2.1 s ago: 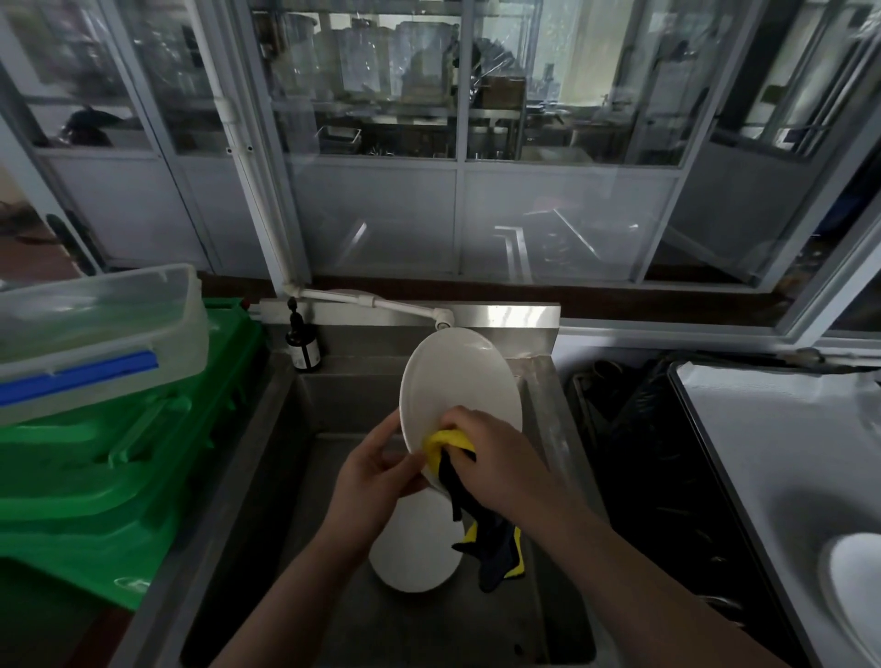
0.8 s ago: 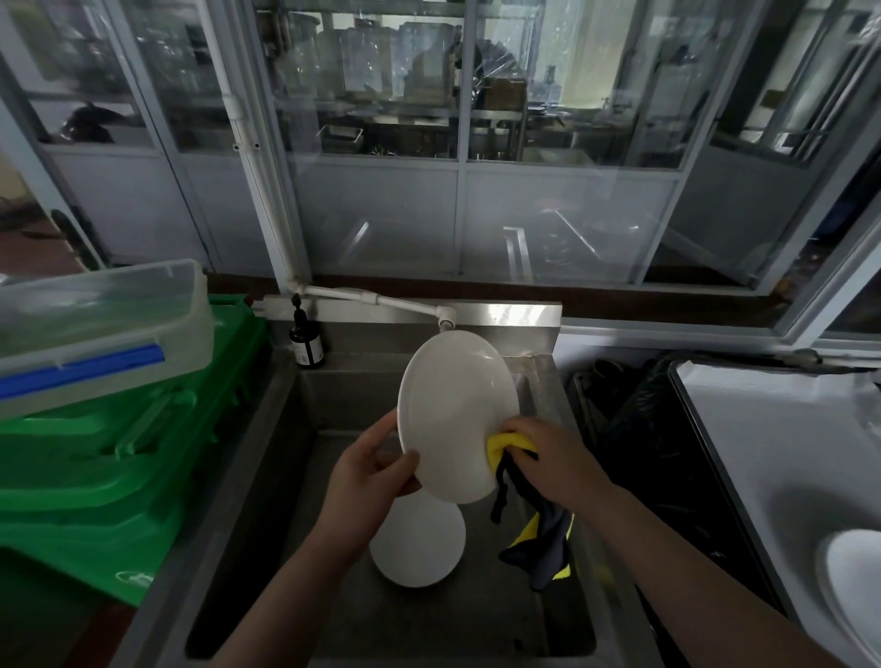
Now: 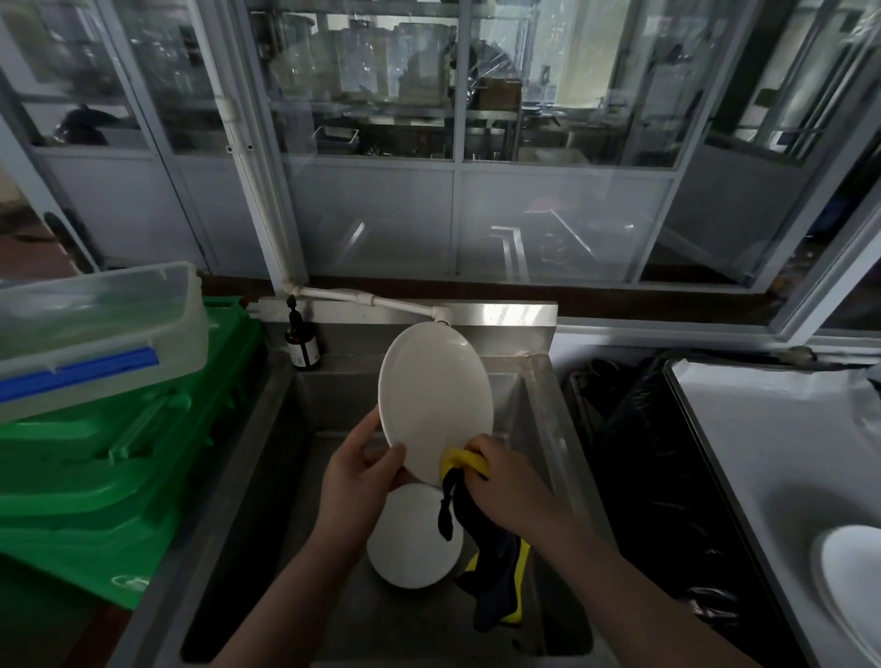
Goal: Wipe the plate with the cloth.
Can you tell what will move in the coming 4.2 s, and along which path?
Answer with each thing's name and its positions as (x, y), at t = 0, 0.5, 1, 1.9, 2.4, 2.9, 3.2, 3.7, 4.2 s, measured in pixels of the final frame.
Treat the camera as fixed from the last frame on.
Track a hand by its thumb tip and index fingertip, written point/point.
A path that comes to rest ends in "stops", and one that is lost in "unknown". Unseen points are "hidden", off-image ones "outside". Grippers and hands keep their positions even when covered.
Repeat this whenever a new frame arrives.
white round plate: (435, 405) (435, 411) (428, 415) (449, 424) (471, 434) (478, 439) (487, 448) (488, 459) (492, 430)
yellow and dark gray cloth: (486, 534) (460, 532) (506, 523) (561, 521) (585, 546) (577, 552) stops
left hand: (407, 445)/(392, 399) (402, 446)/(392, 406) (391, 449)/(384, 411) (407, 456)/(400, 417) (425, 464)/(422, 425) (426, 469)/(426, 430) (430, 477)/(431, 433) (421, 477)/(418, 448) (410, 456)/(420, 446)
right hand: (466, 465)/(465, 462) (430, 486)/(430, 460) (489, 477)/(478, 454) (565, 469)/(566, 440) (637, 505)/(625, 476) (601, 471)/(595, 463) (568, 418)/(561, 437) (563, 434)/(561, 439) (574, 436)/(568, 445)

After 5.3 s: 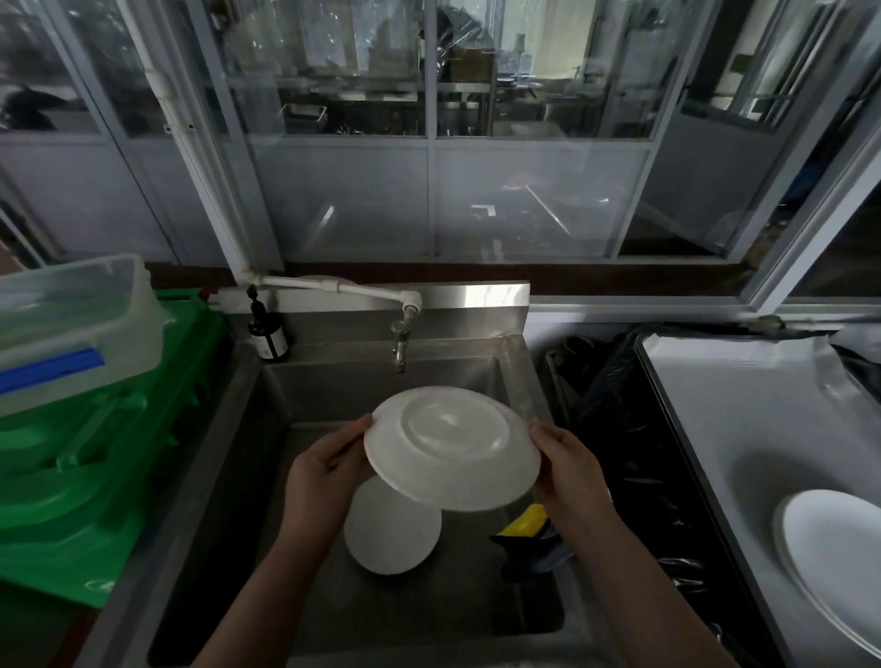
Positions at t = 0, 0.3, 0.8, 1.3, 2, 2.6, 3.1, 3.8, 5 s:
white round plate: (452, 446) (458, 445) (458, 458) (448, 464) (435, 481) (424, 482) (438, 476) (459, 481) (448, 459)
yellow and dark gray cloth: (535, 540) (535, 540) (535, 540) (535, 540) (568, 507) (548, 512) (530, 484) (528, 459) (507, 514)
left hand: (367, 440)/(371, 413) (369, 429)/(385, 416) (385, 424)/(402, 437) (380, 426)/(397, 438) (368, 440)/(389, 450) (358, 445)/(381, 445) (373, 435)/(397, 437) (427, 437)/(447, 442) (380, 418)/(410, 422)
right hand: (530, 430)/(524, 428) (529, 439)/(529, 431) (524, 451)/(522, 442) (518, 471)/(512, 465) (525, 537)/(507, 504) (558, 568)/(534, 534) (517, 478)/(505, 457) (502, 425)/(501, 406) (512, 433)/(508, 434)

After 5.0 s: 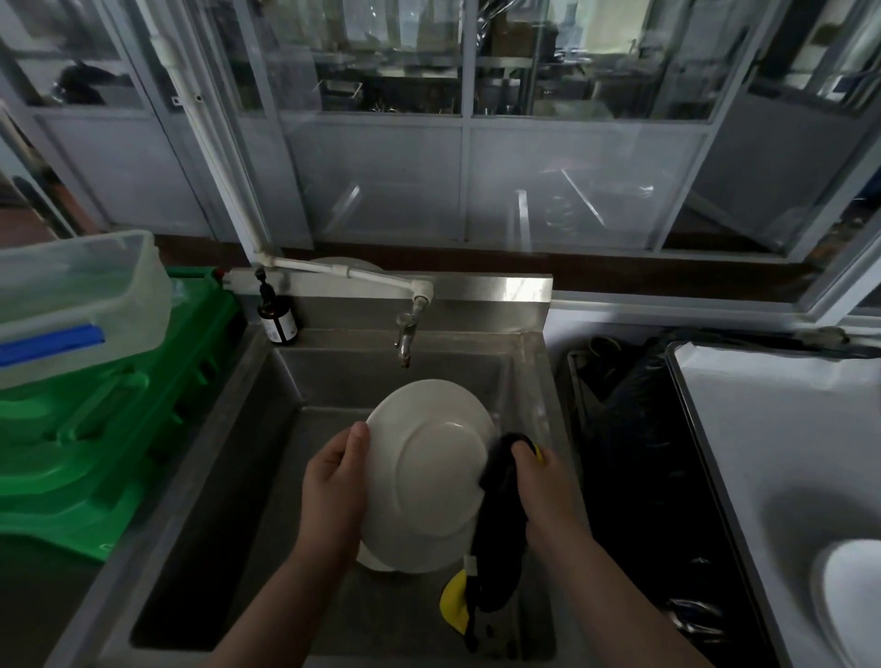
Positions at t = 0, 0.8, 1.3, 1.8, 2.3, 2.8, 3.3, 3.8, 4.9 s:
white round plate: (431, 475) (389, 440) (410, 422) (412, 436) (405, 442) (414, 431) (410, 418) (399, 423) (409, 428)
yellow and dark gray cloth: (497, 537) (413, 437) (384, 417) (436, 462) (483, 491) (468, 457) (409, 452) (384, 472) (467, 473)
left hand: (360, 424)/(393, 431) (349, 405)/(375, 405) (353, 397)/(380, 394) (363, 398)/(390, 396) (354, 405)/(380, 401) (364, 402)/(388, 400) (355, 399)/(377, 391) (343, 409)/(364, 406) (353, 406)/(378, 401)
right hand: (512, 446)/(508, 446) (411, 383)/(423, 361) (342, 452)/(348, 415) (431, 386)/(443, 364) (492, 403)/(493, 404) (469, 406)/(474, 387) (394, 441)/(406, 407) (356, 515)/(357, 476) (476, 409)/(487, 387)

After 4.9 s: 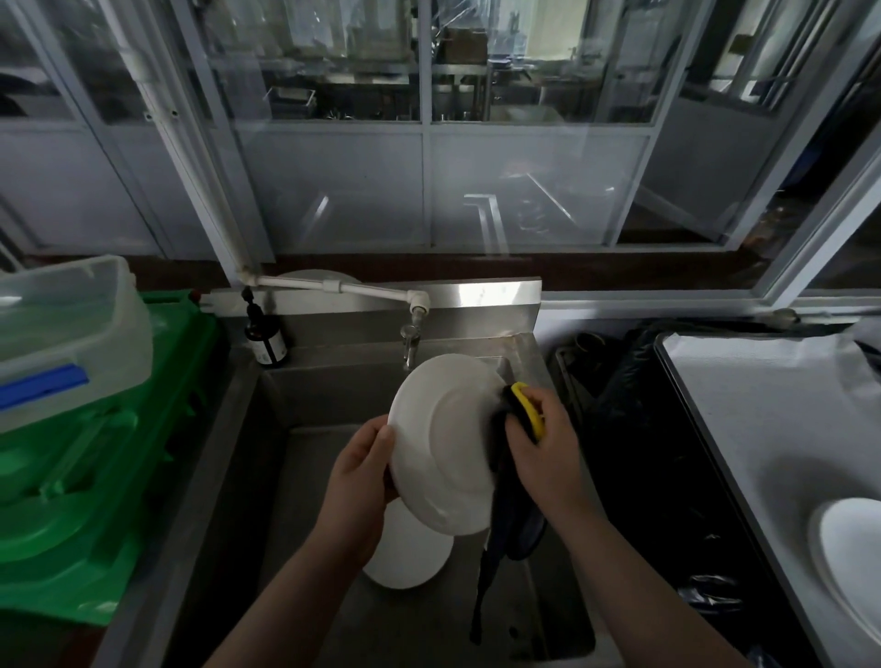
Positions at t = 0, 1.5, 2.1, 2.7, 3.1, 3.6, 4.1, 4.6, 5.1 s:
white round plate: (449, 443) (430, 433) (423, 416) (421, 419) (432, 443) (426, 433) (401, 407) (399, 416) (444, 438)
yellow and dark gray cloth: (512, 482) (475, 468) (448, 476) (483, 467) (514, 480) (516, 492) (474, 500) (468, 512) (530, 484)
left hand: (390, 427)/(414, 420) (364, 424)/(389, 415) (352, 421)/(370, 407) (352, 421)/(373, 410) (360, 429)/(383, 422) (353, 426)/(372, 414) (340, 420)/(355, 407) (336, 434)/(351, 422) (373, 431)/(393, 425)
right hand: (507, 417)/(514, 394) (450, 490)/(452, 459) (434, 534)/(421, 499) (466, 472)/(466, 443) (504, 424)/(508, 400) (511, 435)/(515, 418) (464, 467)/(477, 452) (466, 480)/(481, 468) (528, 454)/(539, 440)

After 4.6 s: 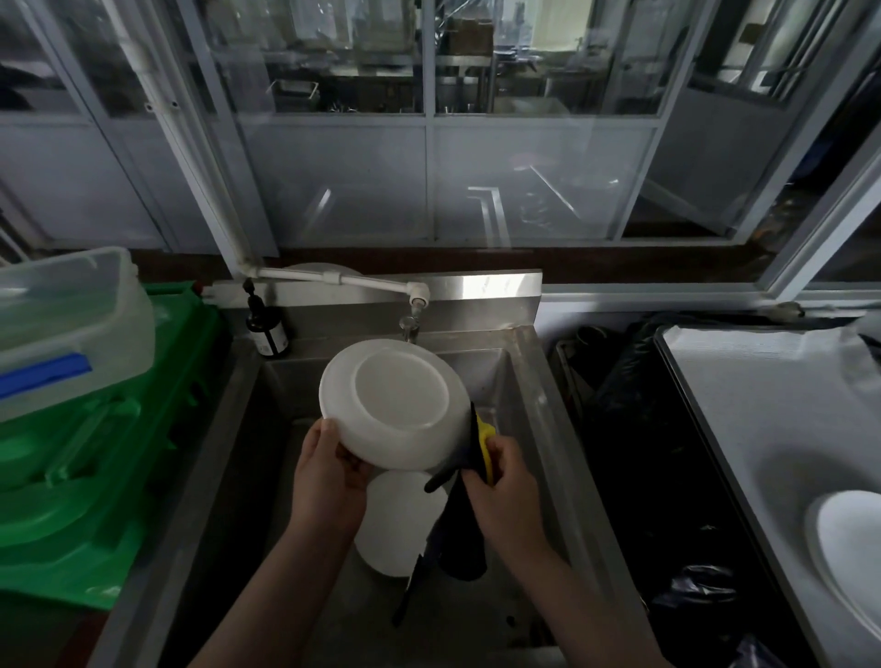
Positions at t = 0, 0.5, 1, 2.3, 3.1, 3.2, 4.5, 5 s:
white round plate: (395, 405) (439, 427) (463, 436) (508, 461) (506, 445) (510, 460) (637, 650) outside
yellow and dark gray cloth: (463, 500) (524, 473) (575, 509) (600, 509) stops
left hand: (333, 422)/(347, 411) (369, 419)/(389, 414) (395, 421)/(415, 416) (433, 443)/(454, 435) (425, 424)/(470, 424) (424, 426)/(459, 425) (600, 642)/(581, 557) (803, 620)/(792, 642)
right hand: (461, 468)/(476, 456) (524, 444)/(535, 430) (600, 463)/(610, 446) (583, 438)/(573, 447) (577, 429)/(555, 436) (582, 423)/(559, 433) (759, 644)/(732, 618) outside

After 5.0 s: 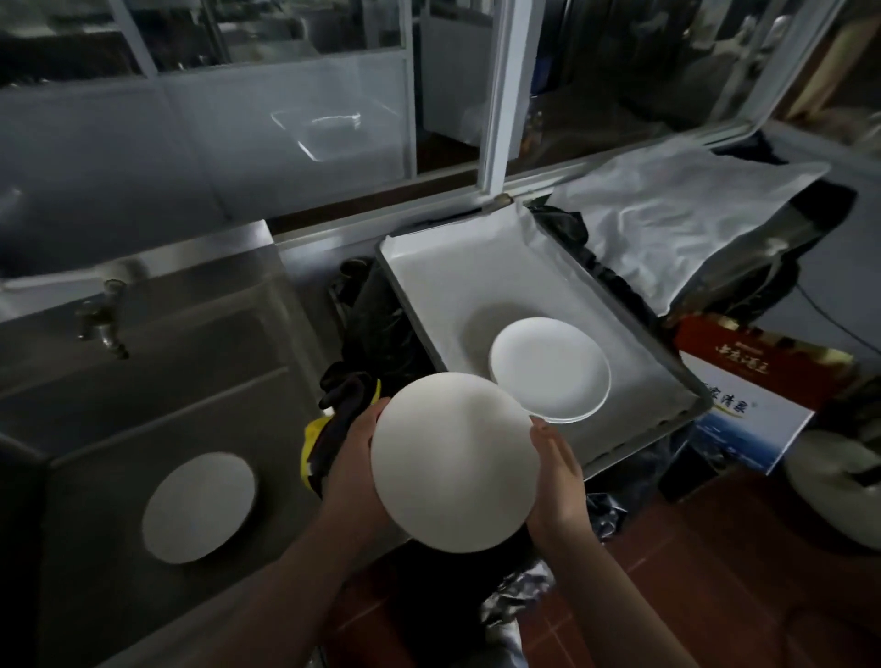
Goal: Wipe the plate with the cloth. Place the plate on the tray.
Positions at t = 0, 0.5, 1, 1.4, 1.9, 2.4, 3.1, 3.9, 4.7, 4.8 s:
white round plate: (456, 461) (553, 401) (560, 377) (557, 372) (553, 372) (557, 367) (557, 367) hidden hidden hidden
left hand: (408, 422)/(403, 440) (504, 368)/(521, 362) (514, 332)/(507, 331) (511, 340)/(506, 328) (513, 343)/(497, 331) (484, 365)/(485, 353) (224, 485)/(224, 460) (138, 501)/(138, 490) (140, 534)/(137, 536) (141, 532)/(139, 533)
right hand: (531, 431)/(523, 418) (613, 371)/(609, 362) (606, 354)/(604, 348) (601, 349)/(599, 342) (597, 349)/(602, 339) (544, 367)/(557, 339) (311, 466)/(316, 436) (245, 465)/(249, 452) (246, 477)/(247, 472) (247, 479)/(243, 474)

